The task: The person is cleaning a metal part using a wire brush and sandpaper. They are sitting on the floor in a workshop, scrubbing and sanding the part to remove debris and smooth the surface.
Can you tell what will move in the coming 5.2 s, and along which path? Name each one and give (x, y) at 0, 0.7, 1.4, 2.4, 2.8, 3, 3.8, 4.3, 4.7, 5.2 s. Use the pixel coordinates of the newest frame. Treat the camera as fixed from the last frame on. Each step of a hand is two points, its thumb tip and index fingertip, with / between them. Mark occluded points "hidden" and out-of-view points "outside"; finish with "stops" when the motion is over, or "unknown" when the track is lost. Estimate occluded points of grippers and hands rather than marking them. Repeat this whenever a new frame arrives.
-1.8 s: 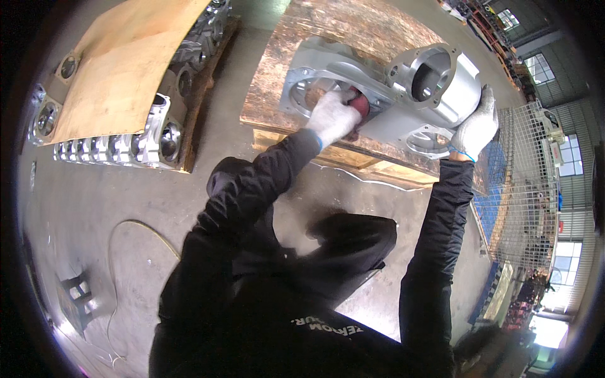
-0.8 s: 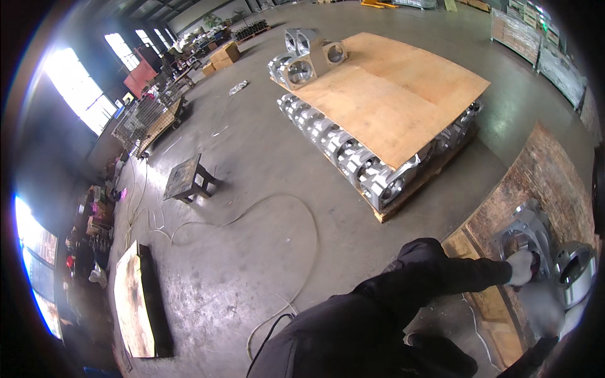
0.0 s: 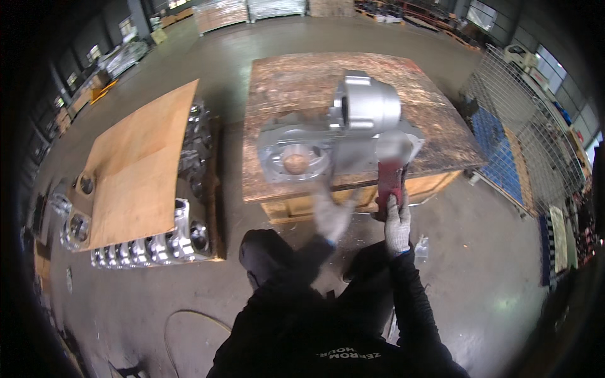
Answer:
silver cast metal housing: (345, 134) (345, 134) (310, 134) (325, 136) (311, 139) (323, 140) (320, 140) (318, 139) (315, 137) (325, 141)
maroon abrasive pad: (389, 181) hidden hidden (353, 156) (344, 163) (353, 160) (378, 172) (366, 165) (370, 165) (375, 164)
left hand: (347, 196)/(310, 183) (260, 178)/(258, 171) (341, 125)/(327, 107) (338, 75)/(328, 71) (325, 74)/(318, 69) (343, 74)/(332, 75) (374, 182)/(372, 177) (360, 156)/(364, 153) (373, 177)/(372, 176) (372, 155)/(370, 148)
right hand: (388, 199)/(392, 187) (385, 163)/(387, 157) (384, 171)/(382, 163) (349, 162)/(348, 158) (346, 168)/(349, 156) (349, 161)/(349, 155) (380, 186)/(389, 177) (373, 114)/(384, 108) (367, 113)/(377, 107) (375, 113)/(376, 110)

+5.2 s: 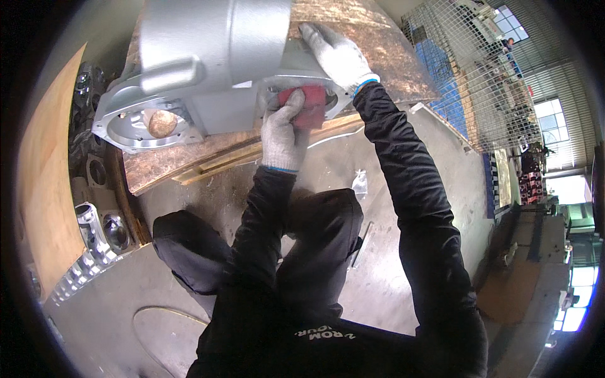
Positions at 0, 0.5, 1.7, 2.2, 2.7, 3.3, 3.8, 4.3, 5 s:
silver cast metal housing: (222, 80) (212, 95) (231, 69) (231, 69) (228, 72) (208, 69) (203, 65) (197, 62) (191, 63)
maroon abrasive pad: (304, 106) (297, 97) (311, 137) (368, 117) (347, 122) (294, 129) (279, 136) (261, 152) (270, 133)
left hand: (299, 93)/(296, 82) (292, 122)/(288, 118) (305, 152)/(301, 143) (183, 84)/(133, 72) outside outside outside outside outside
right hand: (306, 30)/(308, 27) (302, 36)/(303, 29) (351, 155)/(356, 143) (365, 125)/(377, 117) (333, 127)/(340, 114) (311, 151)/(290, 132) (273, 150)/(269, 137) (272, 156)/(269, 135) (289, 152)/(271, 135)

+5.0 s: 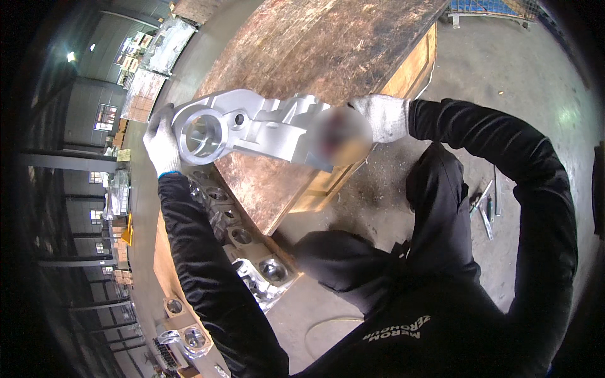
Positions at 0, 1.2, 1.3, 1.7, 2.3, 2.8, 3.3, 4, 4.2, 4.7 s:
silver cast metal housing: (251, 132) (264, 133) (261, 137) (274, 106) (263, 128) (263, 120) (242, 161) (241, 169) (244, 165) (241, 163)
maroon abrasive pad: (333, 140) (217, 120) (221, 117) (216, 134) (215, 122) (321, 80) (308, 128) (313, 150) (290, 152) (292, 162)
left hand: (168, 112)/(172, 106) (177, 100)/(179, 96) (177, 101)/(179, 97) (176, 102)/(178, 99) (176, 102)/(179, 99) (176, 100)/(177, 98) (163, 131)/(159, 126) (160, 135)/(162, 132) stops
right hand: (357, 143)/(334, 140) (247, 132)/(225, 122) (245, 134)/(230, 122) (222, 145)/(216, 136) (240, 126)/(228, 124) (329, 76)/(324, 68) (319, 148)/(312, 130) (329, 174)/(318, 152) (305, 163)/(296, 151) (310, 171)/(302, 159)

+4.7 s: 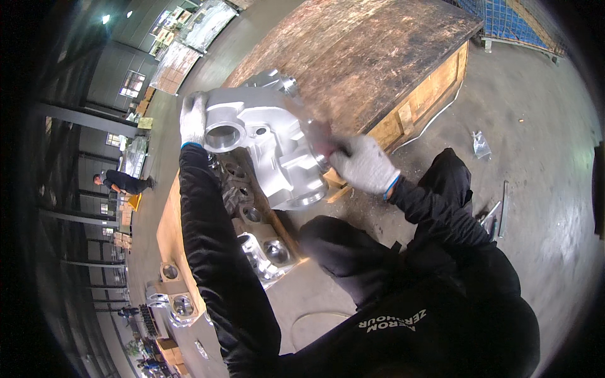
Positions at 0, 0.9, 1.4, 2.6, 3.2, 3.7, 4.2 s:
silver cast metal housing: (269, 140) (269, 128) (265, 128) (273, 124) (282, 140) (284, 127) (275, 147)
maroon abrasive pad: (321, 140) (289, 71) (291, 41) (294, 61) (349, 95) hidden hidden
left hand: (201, 95)/(201, 94) (205, 96)/(206, 96) (206, 94)/(207, 94) (211, 86)/(210, 85) (220, 90)/(214, 89) (222, 79)/(215, 81) (230, 85)/(221, 92)
right hand: (336, 150)/(330, 139) (298, 87)/(295, 75) (303, 59)/(298, 49) (300, 66)/(300, 60) (364, 101)/(361, 98) (461, 101)/(459, 85) (302, 90)/(302, 93)

